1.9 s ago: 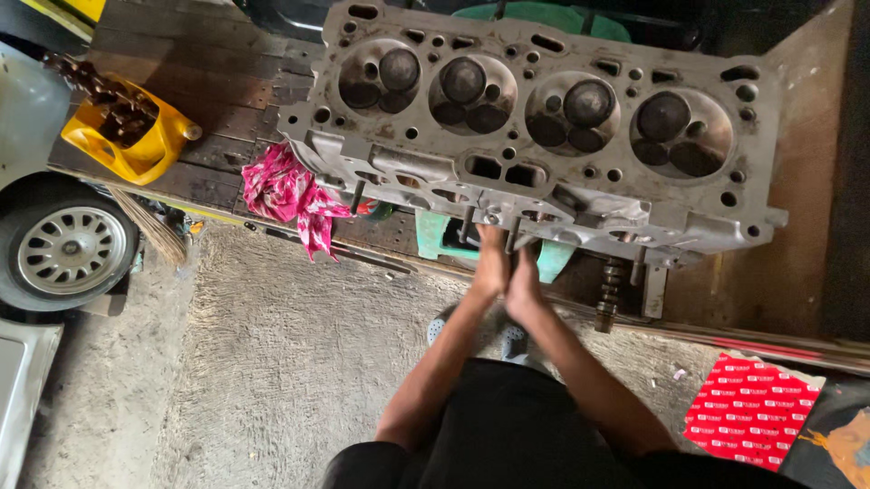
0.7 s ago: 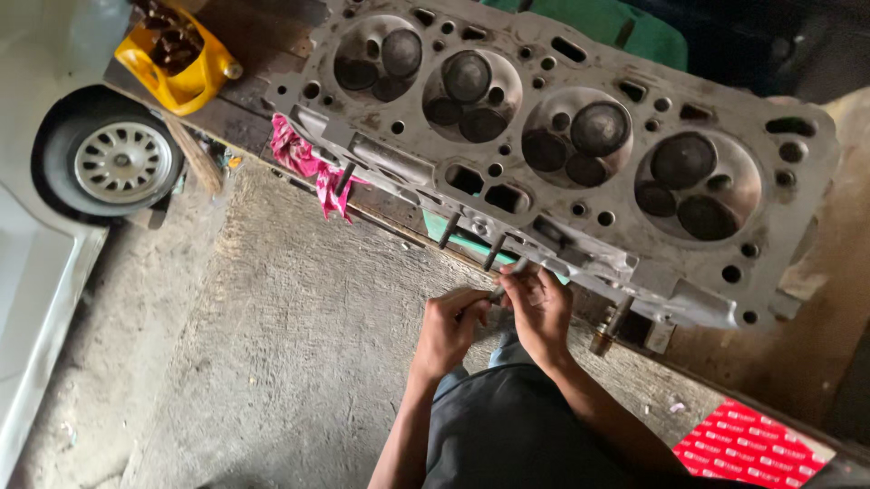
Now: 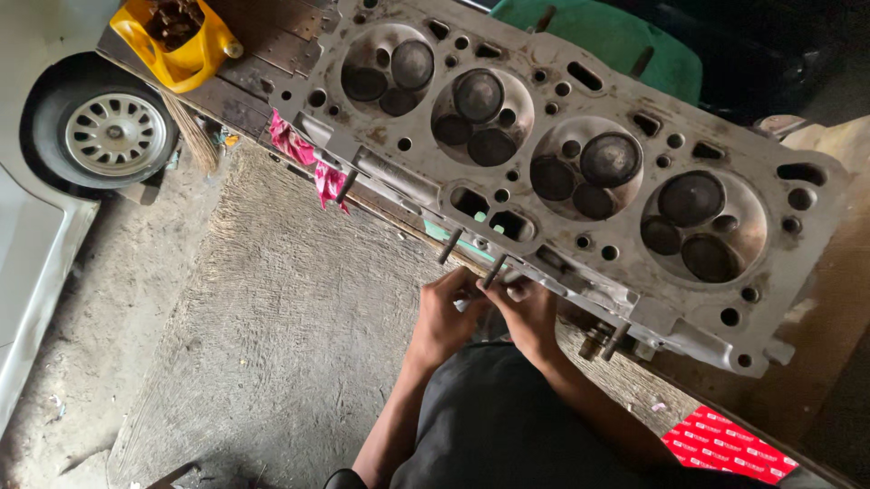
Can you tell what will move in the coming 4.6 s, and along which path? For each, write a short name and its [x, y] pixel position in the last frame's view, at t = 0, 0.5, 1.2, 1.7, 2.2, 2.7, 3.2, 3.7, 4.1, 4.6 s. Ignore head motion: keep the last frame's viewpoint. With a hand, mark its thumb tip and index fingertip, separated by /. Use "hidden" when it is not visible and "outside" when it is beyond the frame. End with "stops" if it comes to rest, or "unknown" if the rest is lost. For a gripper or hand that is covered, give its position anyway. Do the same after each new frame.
dark round engine valve: [593, 201] [593, 201] [588, 189] [596, 179] [587, 183] [579, 180] [580, 181] [587, 187] [588, 189] [595, 187]
left hand: [484, 299]/[483, 286] [487, 296]/[486, 289] [483, 292]/[487, 294] [482, 290]/[481, 292] [487, 301]/[479, 296] [485, 307]/[466, 304] [486, 305]/[481, 307] [497, 302]/[498, 288] [492, 299]/[503, 284] [498, 261]/[502, 243]
right hand: [485, 287]/[497, 270] [494, 292]/[495, 277] [493, 290]/[499, 283] [492, 287]/[501, 276] [496, 290]/[500, 281] [493, 297]/[488, 292] [498, 295]/[494, 286] [508, 293]/[504, 283] [500, 295]/[498, 281] [532, 284]/[514, 258]

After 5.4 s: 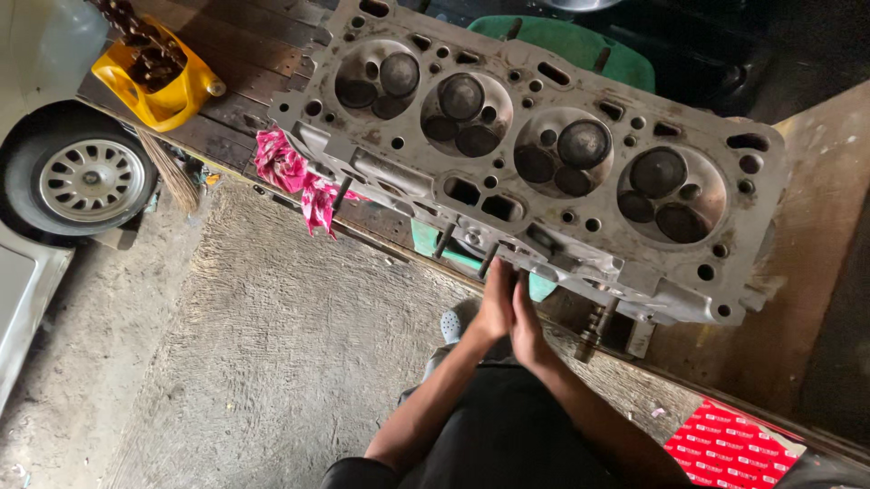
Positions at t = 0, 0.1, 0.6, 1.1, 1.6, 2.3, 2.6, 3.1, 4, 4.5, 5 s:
gray rubber hose: [508, 283] [510, 284] [509, 283] [496, 283] [501, 280] [474, 297] [472, 310] [441, 302] [460, 298] [466, 288] [475, 281]
dark round engine valve: [572, 181] [573, 178] [579, 179] [580, 182] [577, 178] [580, 173] [587, 175] [579, 169] [583, 178] [554, 204] [552, 196]
left hand: [500, 263]/[515, 269] [490, 261]/[513, 272] [486, 258]/[514, 264] [466, 254]/[504, 243] [473, 273]/[470, 243] [448, 264]/[456, 259] [435, 265]/[443, 259] [419, 267]/[429, 265] [434, 276]/[444, 267] [445, 313]/[437, 268] [448, 306]/[454, 294]
right hand: [525, 288]/[504, 267] [524, 274]/[498, 262] [523, 292]/[506, 268] [517, 301]/[498, 277] [522, 271]/[500, 266] [508, 264]/[491, 260] [500, 255]/[474, 249] [495, 246]/[488, 256] [497, 264]/[502, 276] [487, 256]/[477, 261] [484, 239]/[478, 246]

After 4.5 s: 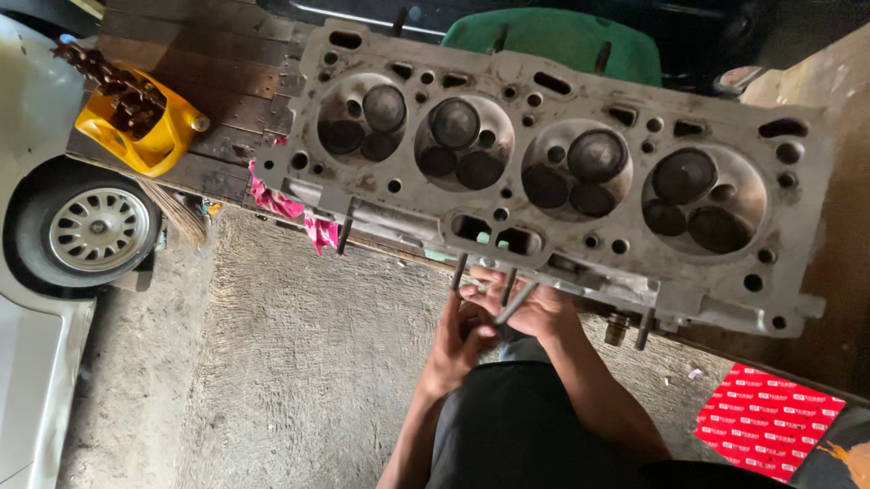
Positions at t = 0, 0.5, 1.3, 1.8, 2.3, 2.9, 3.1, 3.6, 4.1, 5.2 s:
gray rubber hose: [515, 303] [518, 290] [539, 273] [540, 282] [541, 289] [541, 294] [525, 290] [538, 290] [528, 291] [523, 289]
dark round engine valve: [591, 198] [581, 187] [595, 162] [601, 161] [602, 160] [595, 159] [587, 155] [596, 158] [603, 152] [597, 143]
left hand: [489, 327]/[471, 283] [491, 319]/[495, 306] [514, 267]/[519, 249] [540, 278]/[539, 248] [513, 261]/[540, 239] [510, 270]/[531, 244] [495, 258]/[531, 242] [507, 282]/[529, 246] [489, 279]/[511, 239] [492, 293]/[507, 236]
right hand: [531, 267]/[519, 272] [518, 246]/[512, 253] [544, 298]/[538, 272] [542, 308]/[550, 265] [551, 326]/[550, 271] [562, 292]/[536, 261] [555, 320]/[529, 278] [567, 280]/[528, 274] [554, 288]/[524, 259] [528, 300]/[513, 264]

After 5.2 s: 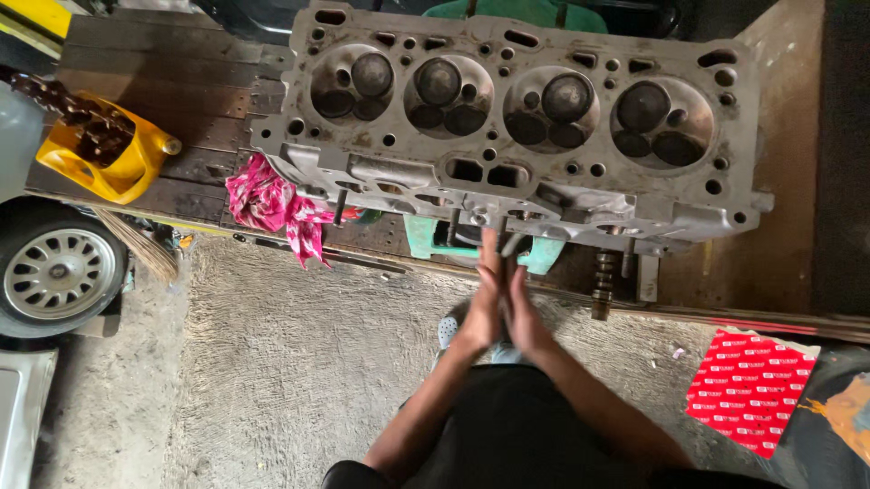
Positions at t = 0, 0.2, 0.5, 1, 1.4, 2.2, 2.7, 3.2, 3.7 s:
gray rubber hose: [507, 272] [513, 271] [493, 271] [521, 261] [521, 257] [505, 256] [523, 255] [522, 258] [508, 267]
left hand: [479, 269]/[490, 223] [483, 277]/[501, 230] [470, 259]/[480, 216] [482, 288]/[497, 235] [484, 291]/[493, 239] [472, 269]/[482, 226] [490, 274]/[495, 234] [501, 249]/[516, 233] [473, 247]/[505, 223]
right hand: [512, 283]/[497, 254] [534, 267]/[501, 248] [524, 285]/[496, 252] [537, 258]/[500, 251] [539, 257]/[513, 232] [523, 266]/[494, 244] [548, 248]/[526, 229] [539, 246]/[504, 242] [530, 264]/[495, 251]

